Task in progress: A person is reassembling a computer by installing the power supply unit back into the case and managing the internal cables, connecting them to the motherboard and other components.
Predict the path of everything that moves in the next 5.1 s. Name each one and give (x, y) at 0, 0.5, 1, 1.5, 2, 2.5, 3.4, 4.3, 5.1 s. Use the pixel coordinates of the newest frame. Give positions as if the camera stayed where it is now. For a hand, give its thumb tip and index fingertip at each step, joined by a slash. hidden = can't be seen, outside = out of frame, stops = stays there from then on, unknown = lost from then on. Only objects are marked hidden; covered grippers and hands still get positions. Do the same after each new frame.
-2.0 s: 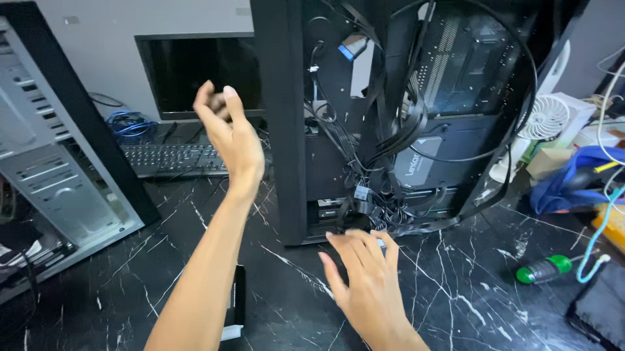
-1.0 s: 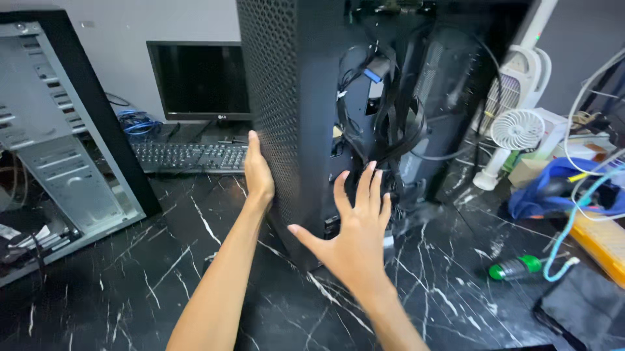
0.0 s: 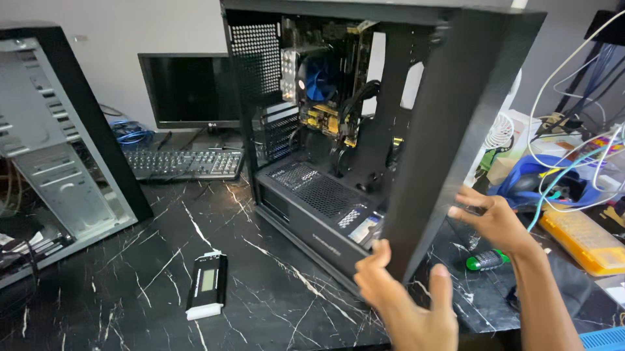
black VenomRX computer case: (376, 146) (388, 140) (379, 129) (374, 122) (379, 118) (373, 134) (373, 134) (373, 134) (386, 122)
black AC power cord: hidden hidden hidden hidden (241, 173) (244, 183) (244, 185) (233, 193) (248, 189)
left hand: (438, 277)/(390, 250) (479, 271)/(451, 221) (264, 174)/(270, 177) (281, 179)/(284, 182) (276, 182)/(276, 195) (279, 205)/(276, 196) (281, 195)/(281, 193) (259, 199)/(260, 203) (309, 204)/(290, 178)
right hand: (449, 215)/(457, 206) (464, 212)/(459, 184) (428, 212)/(463, 197) (431, 213)/(441, 206) (427, 168)/(445, 180) (391, 199)/(419, 192) (337, 217)/(344, 200) (339, 218)/(346, 201) (444, 166)/(467, 168)

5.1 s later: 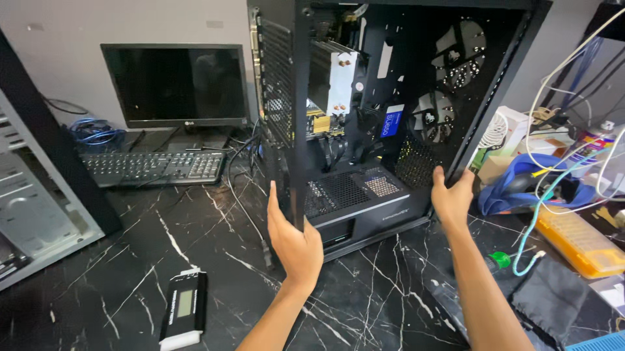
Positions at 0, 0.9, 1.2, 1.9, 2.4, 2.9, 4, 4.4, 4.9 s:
thin black power cable with small connectors: (369, 154) (369, 154) (369, 154) (364, 157) (364, 160) (361, 156) (367, 171) (361, 164) (364, 164)
left hand: (294, 215)/(271, 186) (257, 187)/(231, 181) (340, 198)/(343, 195) (363, 182)/(364, 148) (358, 175)/(363, 160) (359, 174)/(357, 159) (354, 171)/(369, 154) (353, 168)/(356, 155) (359, 174)/(356, 165)
right hand: (435, 168)/(459, 169) (429, 220)/(468, 219) (372, 189)/(390, 171) (368, 160)/(374, 160) (373, 154)/(377, 156) (362, 155)/(366, 151) (365, 181)/(364, 167) (367, 174)/(365, 165) (364, 164)/(369, 167)

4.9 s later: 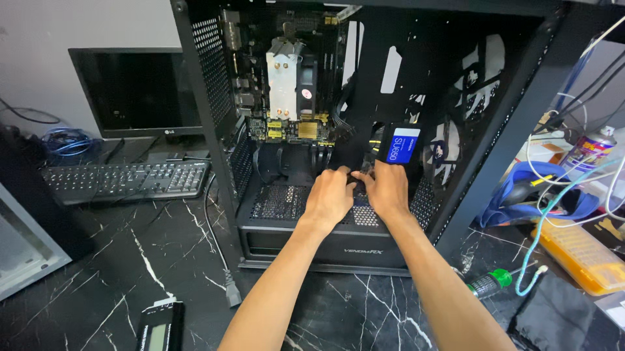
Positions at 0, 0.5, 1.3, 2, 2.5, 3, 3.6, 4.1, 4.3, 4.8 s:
thin black power cable with small connectors: (357, 177) (358, 170) (362, 173) (378, 207) (348, 210) (342, 217) (337, 213) (332, 209) stops
left hand: (352, 188)/(349, 177) (360, 185)/(351, 173) (354, 184)/(356, 159) (353, 216)/(378, 174) (354, 228)/(343, 223) (346, 248)/(350, 241) (299, 181)/(305, 159) (314, 148)/(316, 141) stops
right hand: (358, 177)/(363, 179) (359, 164)/(355, 166) (365, 160)/(369, 159) (340, 203)/(341, 186) (359, 217)/(348, 197) (352, 189)/(343, 181) (320, 167)/(329, 154) (321, 160)/(327, 144) (321, 160)/(327, 144) (325, 161)/(333, 144)

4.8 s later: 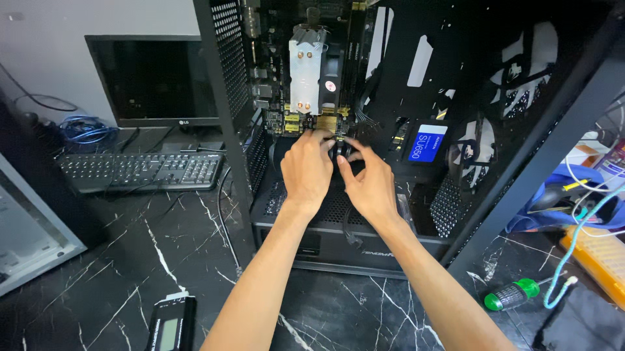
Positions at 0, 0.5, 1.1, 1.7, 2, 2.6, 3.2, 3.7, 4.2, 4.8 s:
black VenomRX computer case: (386, 127) (386, 127) (386, 127) (386, 127) (399, 138) (400, 139) (393, 138) stops
black 24-pin motherboard power cable: (365, 115) (365, 115) (365, 115) (365, 115) (373, 124) (379, 97) (386, 106) (400, 86) (391, 125) (367, 143)
left hand: (331, 147)/(330, 142) (342, 161)/(340, 156) (342, 159)/(342, 153) (275, 174)/(227, 168) (242, 184)/(228, 163) stops
right hand: (343, 162)/(351, 144) (352, 155)/(358, 156) (350, 161)/(350, 158) (366, 158)/(401, 128) (352, 145)/(373, 112) (402, 103)/(373, 73) (390, 112)/(378, 97) (412, 79)/(395, 85) (399, 112)/(372, 115) (365, 159)/(357, 138)

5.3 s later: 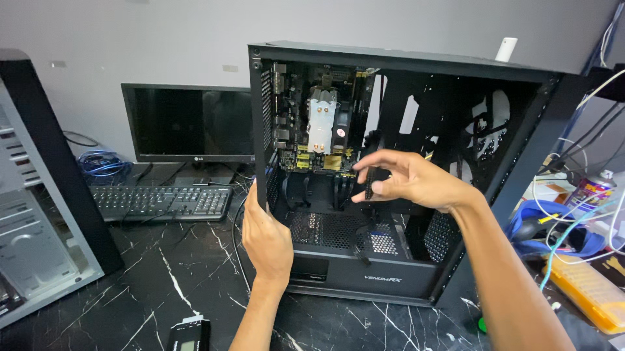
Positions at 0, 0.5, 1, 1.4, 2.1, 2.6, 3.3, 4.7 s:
black 24-pin motherboard power cable: (375, 179) (371, 144) (380, 132) (385, 125) (388, 128) (374, 129) stops
right hand: (368, 194)/(354, 174) (366, 153)/(373, 138) (370, 142)/(384, 134) (375, 122)/(393, 128) (374, 128)/(379, 147) (365, 134)/(375, 132) (367, 137)/(375, 136) (372, 134)/(375, 147)

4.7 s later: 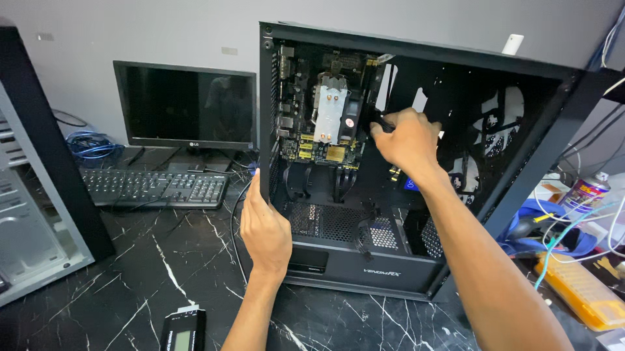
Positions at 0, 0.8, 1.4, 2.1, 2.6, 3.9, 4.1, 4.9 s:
left hand: (265, 202)/(258, 182) (266, 202)/(259, 181) (265, 202)/(258, 181) (264, 202)/(259, 183) (265, 203)/(259, 182) (269, 207)/(264, 197) (303, 211)/(293, 204) (342, 221)/(348, 219)
right hand: (379, 126)/(381, 140) (369, 130)/(390, 125) (370, 130)/(379, 127) (372, 126)/(379, 127) (373, 126)/(381, 127) (375, 133)/(382, 127) (375, 117)/(380, 110) (369, 116)/(372, 108)

